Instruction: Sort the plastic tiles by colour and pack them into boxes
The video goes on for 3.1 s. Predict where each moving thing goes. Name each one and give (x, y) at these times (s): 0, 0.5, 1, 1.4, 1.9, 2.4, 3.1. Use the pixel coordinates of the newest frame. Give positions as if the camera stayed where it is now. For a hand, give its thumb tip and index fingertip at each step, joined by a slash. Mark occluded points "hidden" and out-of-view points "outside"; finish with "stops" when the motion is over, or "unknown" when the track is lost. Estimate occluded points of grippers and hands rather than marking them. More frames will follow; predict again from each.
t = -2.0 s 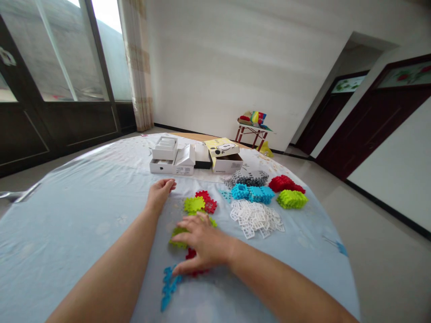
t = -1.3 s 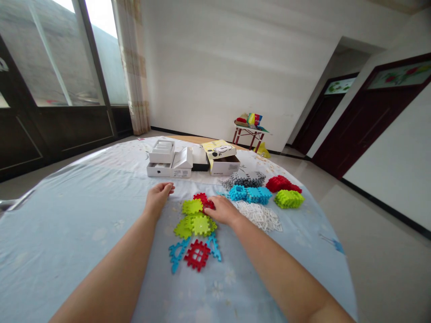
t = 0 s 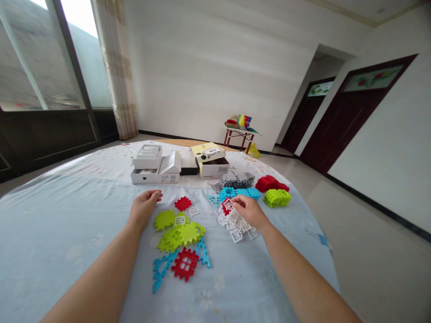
red square frame tile: (227, 207) (208, 208) (208, 208) (208, 208) (208, 208) (208, 208) (206, 203)
white window insert: (194, 211) (194, 211) (194, 211) (194, 209) (200, 205) (213, 196) hidden
left hand: (161, 193)/(161, 193) (162, 194)/(162, 194) (185, 199)/(186, 198) (198, 212)/(197, 210) (203, 210)/(197, 206) (217, 197)/(210, 196) (201, 200)/(202, 195)
right hand: (234, 204)/(231, 203) (233, 201)/(229, 198) (256, 207)/(251, 205) (255, 207)/(251, 206) (260, 205)/(255, 203) (261, 205)/(255, 203) (257, 206)/(252, 205)

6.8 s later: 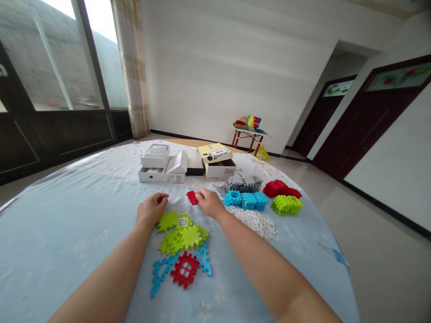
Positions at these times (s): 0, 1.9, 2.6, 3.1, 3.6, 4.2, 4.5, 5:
solid green square tile: (191, 236) (191, 236) (191, 236) (200, 224) (247, 209) (288, 197) hidden hidden
right hand: (197, 195)/(193, 198) (300, 189)/(303, 186) (208, 232)/(203, 222) (204, 238)/(204, 215) unknown

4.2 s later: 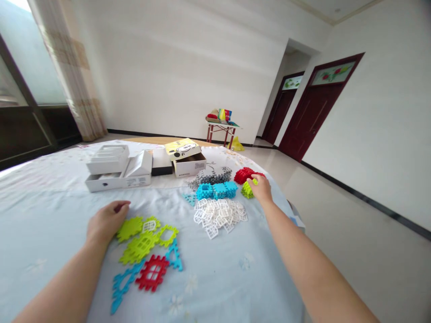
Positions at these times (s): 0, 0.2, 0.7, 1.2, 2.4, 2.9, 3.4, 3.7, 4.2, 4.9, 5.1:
green square frame tile: (166, 236) (166, 236) (168, 236) (176, 232) (253, 178) hidden hidden hidden hidden hidden hidden
green square frame tile: (152, 224) (152, 224) (152, 224) (152, 224) (152, 224) (152, 224) (152, 224) (148, 234) (152, 227) stops
left hand: (129, 206)/(128, 206) (128, 207)/(129, 206) (128, 207)/(130, 206) (128, 207)/(130, 206) (127, 205)/(128, 205) (128, 207)/(129, 206) (128, 208)/(130, 206) (128, 208)/(131, 206) (128, 207)/(131, 206) (129, 205)/(130, 203) (146, 206)/(146, 204)
right hand: (249, 179)/(251, 177) (215, 194)/(213, 191) (177, 239)/(168, 239) (183, 222)/(178, 221) (249, 180)/(253, 175) (218, 196)/(216, 190) (155, 227)/(152, 222) (151, 230)/(150, 224) (177, 211)/(176, 208) (239, 197)/(236, 194) (243, 197)/(240, 196)

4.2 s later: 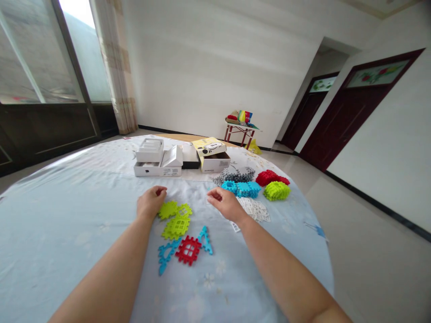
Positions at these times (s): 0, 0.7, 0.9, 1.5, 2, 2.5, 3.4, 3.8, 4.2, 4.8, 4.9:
green square frame tile: (185, 211) (185, 211) (185, 211) (194, 200) (196, 205) (196, 204) (231, 181) stops
left hand: (164, 192)/(165, 191) (166, 190)/(165, 189) (180, 192)/(178, 191) (200, 205)/(197, 193) (194, 212)/(191, 200) (195, 211)/(190, 201) (230, 182)/(224, 173) (187, 188)/(182, 187) (207, 185)/(203, 180) (227, 187)/(227, 178) (227, 186)/(227, 177)
right hand: (208, 200)/(207, 197) (263, 196)/(259, 193) stops

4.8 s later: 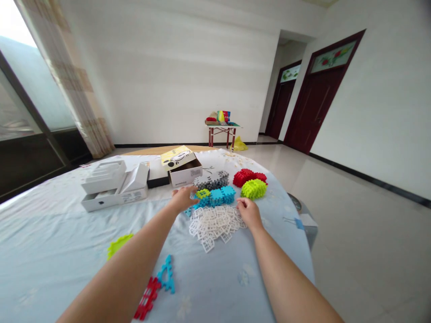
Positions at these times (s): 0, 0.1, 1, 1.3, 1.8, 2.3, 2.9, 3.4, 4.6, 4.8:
green square frame tile: (203, 193) (203, 194) (202, 193) (200, 190) (246, 177) (253, 180) hidden hidden hidden hidden
solid green square tile: (119, 245) (119, 245) (119, 245) (119, 245) (119, 245) (119, 245) (119, 245) (124, 248) (159, 229) (158, 230)
left hand: (198, 201)/(198, 190) (198, 200)/(198, 190) (205, 199)/(199, 190) (203, 194)/(196, 187) (249, 181)/(242, 175) (250, 180)/(244, 177) (148, 207)/(148, 207) (126, 254)/(132, 235) (154, 238)/(156, 222) (147, 223)/(149, 221)
right hand: (240, 203)/(236, 201) (240, 203)/(236, 201) (240, 202)/(236, 200) (240, 202)/(237, 200) (245, 204)/(240, 202) (244, 204)/(239, 202) (243, 206)/(240, 205) (243, 208)/(241, 205) (243, 206)/(241, 203) (222, 211)/(219, 207)

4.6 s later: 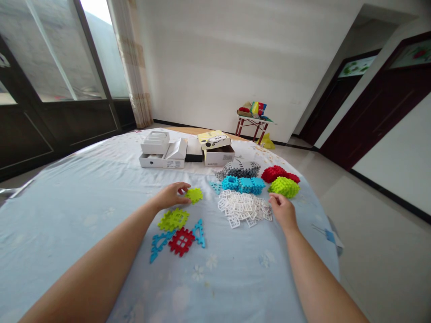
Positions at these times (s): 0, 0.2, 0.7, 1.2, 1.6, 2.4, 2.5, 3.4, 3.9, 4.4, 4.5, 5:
solid green square tile: (194, 195) (193, 195) (191, 196) (203, 199) (204, 197) (231, 187) (232, 185) (254, 177) (295, 176) (284, 177) stops
green square frame tile: (194, 197) (189, 199) (189, 199) (189, 199) (189, 199) (189, 199) (189, 198) (190, 187) stops
red four-pane window tile: (181, 241) (181, 241) (181, 241) (181, 241) (181, 241) (186, 236) (187, 227) (187, 210) (187, 202) stops
green four-pane window tile: (175, 219) (175, 219) (175, 219) (175, 219) (175, 219) (169, 214) (170, 211) (181, 189) stops
small blue triangle tile: (199, 233) (199, 233) (199, 233) (199, 233) (199, 233) (198, 232) (198, 232) (197, 222) (191, 218) stops
long blue triangle tile: (160, 244) (160, 244) (160, 244) (160, 244) (160, 244) (153, 255) (153, 256) (161, 236) (165, 227) stops
left hand: (191, 200)/(191, 189) (187, 187)/(186, 186) (170, 177)/(171, 180) (174, 179)/(174, 182) (174, 181)/(173, 183) (192, 240)/(203, 211) (194, 232)/(202, 205) (205, 218)/(210, 196) (180, 188)/(181, 177) stops
right hand: (271, 198)/(269, 195) (252, 196)/(249, 192) (198, 202)/(194, 198) (209, 195)/(205, 192) (201, 206)/(205, 196) (229, 194)/(232, 185) (230, 193)/(233, 185) (251, 183)/(255, 176) (291, 178)/(296, 177) (280, 178)/(287, 179) stops

